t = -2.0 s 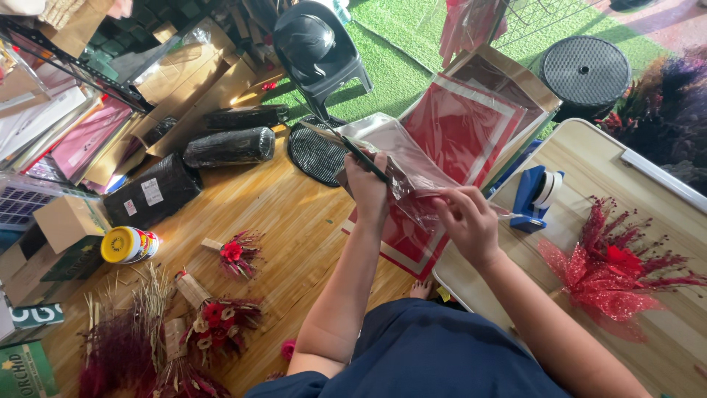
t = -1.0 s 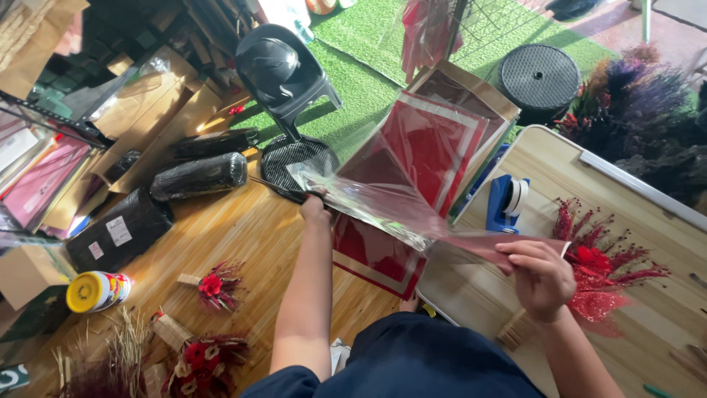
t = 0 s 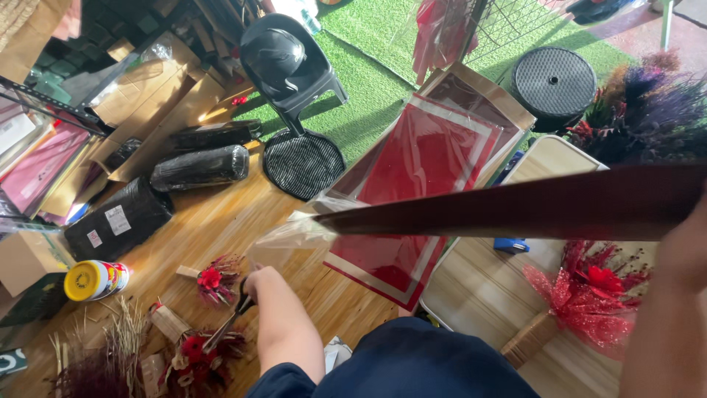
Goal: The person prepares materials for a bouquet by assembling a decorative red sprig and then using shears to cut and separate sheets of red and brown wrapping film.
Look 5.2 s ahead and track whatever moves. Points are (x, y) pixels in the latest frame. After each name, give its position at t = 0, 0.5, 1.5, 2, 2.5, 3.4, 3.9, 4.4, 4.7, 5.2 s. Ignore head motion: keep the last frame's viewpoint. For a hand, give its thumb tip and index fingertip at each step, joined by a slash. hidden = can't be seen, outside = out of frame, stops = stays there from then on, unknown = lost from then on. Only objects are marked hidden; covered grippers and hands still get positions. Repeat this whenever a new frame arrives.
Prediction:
black-handled scissors: (232, 316) (100, 118) (312, 217) (300, 178) (134, 174) (353, 323) (60, 217) (151, 186) (339, 222) (368, 249)
maroon wrapping sheet: (542, 182) (615, 115) (455, 196) (455, 193) (458, 196) (436, 284) stops
clear plastic sleeve: (289, 241) (223, 162) (367, 148) stops
plastic pack of brown wrapping sheets: (359, 182) (359, 182) (352, 191) (367, 172) (315, 134) (460, 180) (384, 176) (433, 183) (484, 161) (454, 181)
left hand: (239, 291)/(251, 296) (127, 109)/(138, 102) (335, 210)/(317, 214) (326, 177)/(306, 176) (244, 149)/(186, 149) (359, 336)/(350, 322) (147, 222)/(132, 176) (242, 209)/(219, 188) (369, 217)/(363, 219) (386, 239)/(380, 242)

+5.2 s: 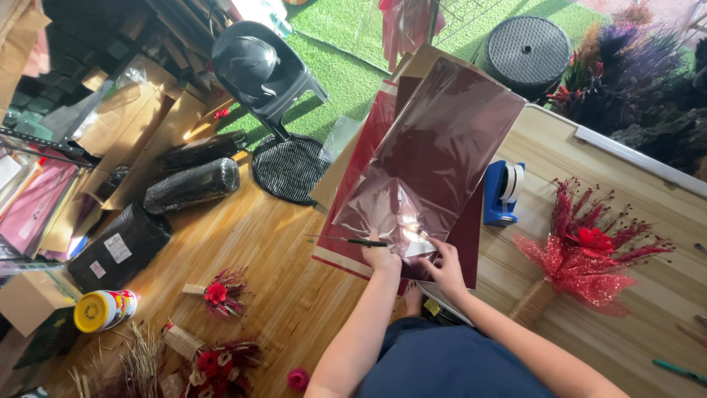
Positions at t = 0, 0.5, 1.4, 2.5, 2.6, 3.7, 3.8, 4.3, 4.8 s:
black-handled scissors: (359, 241) (398, 216) (428, 184) (418, 183) (414, 184) (422, 203) stops
maroon wrapping sheet: (464, 227) (464, 227) (464, 227) (464, 227) (464, 227) (430, 273) (430, 275) (456, 248) (456, 248)
plastic pack of brown wrapping sheets: (433, 160) (441, 151) (438, 151) (430, 149) (424, 151) stops
left hand: (375, 228)/(371, 232) (412, 215)/(399, 208) (426, 213)/(408, 181) (423, 209)/(397, 187) (420, 211)/(394, 189) (419, 227)/(403, 190) (419, 226)/(402, 189) (418, 227)/(404, 192) (416, 230)/(405, 195)
right hand: (415, 261)/(427, 238) (443, 253)/(453, 237) (443, 254)/(449, 253) (451, 247)/(449, 242) (451, 249)/(449, 239) (454, 251)/(453, 247) (454, 252)/(452, 251) (425, 273)/(428, 259) (426, 260)/(422, 261)

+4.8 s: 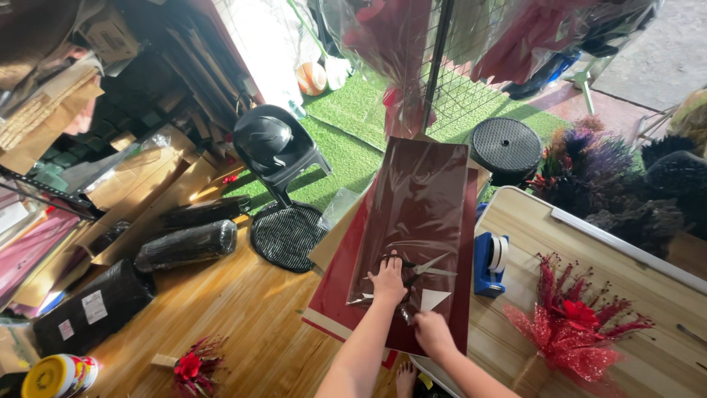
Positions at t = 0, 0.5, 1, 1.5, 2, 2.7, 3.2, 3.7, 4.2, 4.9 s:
black-handled scissors: (415, 271) (398, 268) (402, 276) (396, 268) (392, 255) (377, 255) (345, 304) (332, 283) (340, 277) (338, 274)
plastic pack of brown wrapping sheets: (414, 223) (417, 225) (417, 227) (415, 225) (419, 223) (420, 231) (415, 232) (401, 231) stops
left hand: (410, 296)/(400, 262) (403, 289)/(382, 263) (394, 295)/(383, 269) (397, 287)/(379, 263) (389, 281)/(382, 270) (376, 282)/(370, 278) (362, 313)/(349, 314) (366, 290)/(353, 291) (375, 281)/(362, 283) (373, 280)/(358, 281)
right hand: (419, 328)/(415, 329) (408, 323)/(407, 318) (392, 322)/(397, 303) (391, 313)/(392, 313) (379, 330)/(381, 310) (369, 373)/(359, 364) (391, 327)/(386, 311) (373, 303)/(381, 268) (387, 281)/(389, 261) (377, 271)/(376, 257)

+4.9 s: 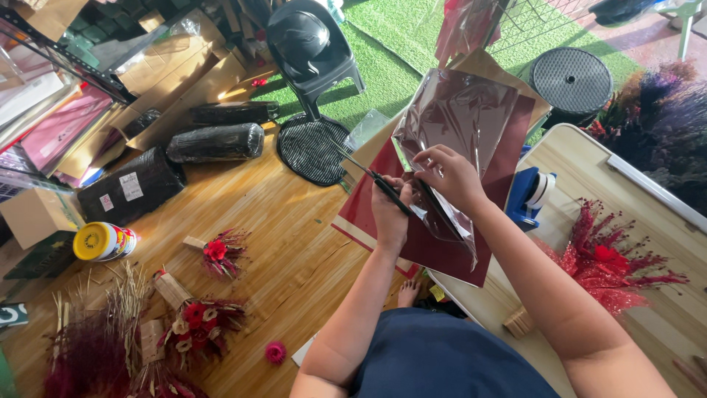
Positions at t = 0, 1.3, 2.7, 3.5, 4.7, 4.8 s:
black-handled scissors: (376, 178) (380, 204) (377, 177) (379, 184) (385, 176) (386, 175)
left hand: (412, 189)/(396, 187) (407, 208)/(392, 211) (414, 198)/(397, 199) (421, 202)/(399, 204) (415, 198)/(403, 198) (417, 198)/(404, 197)
right hand: (417, 182)/(419, 167) (448, 192)/(436, 185) (424, 205)/(421, 200) stops

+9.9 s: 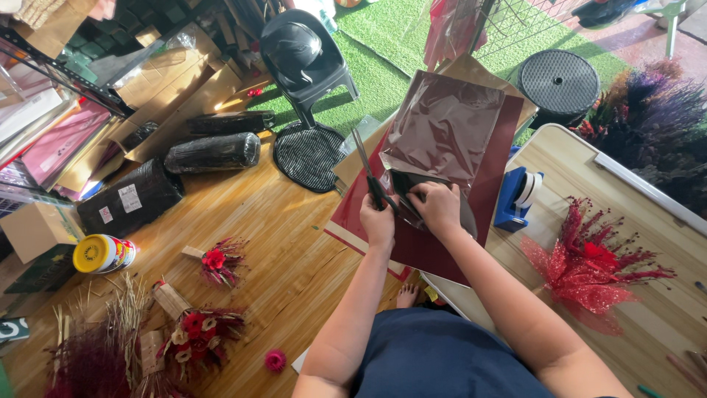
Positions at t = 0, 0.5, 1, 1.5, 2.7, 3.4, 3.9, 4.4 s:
black-handled scissors: (370, 177) (372, 177) (379, 176) (389, 182) (387, 194) (396, 197) (400, 185) (323, 85)
plastic pack of brown wrapping sheets: (442, 146) (442, 146) (442, 147) (459, 152) (469, 170) (463, 169) (463, 170) (520, 152)
left hand: (401, 197)/(388, 198) (404, 195)/(390, 195) (407, 197)/(392, 196) (418, 207)/(397, 197) (432, 218)/(396, 215) (422, 227)/(403, 217) (422, 217)/(409, 207) (421, 124)/(402, 102)
right hand: (409, 199)/(410, 197) (406, 201)/(406, 195) (414, 199)/(417, 186) (435, 213)/(430, 200) (435, 237)/(435, 229) (448, 236)/(447, 227) (434, 214)/(437, 206) (426, 134)/(421, 106)

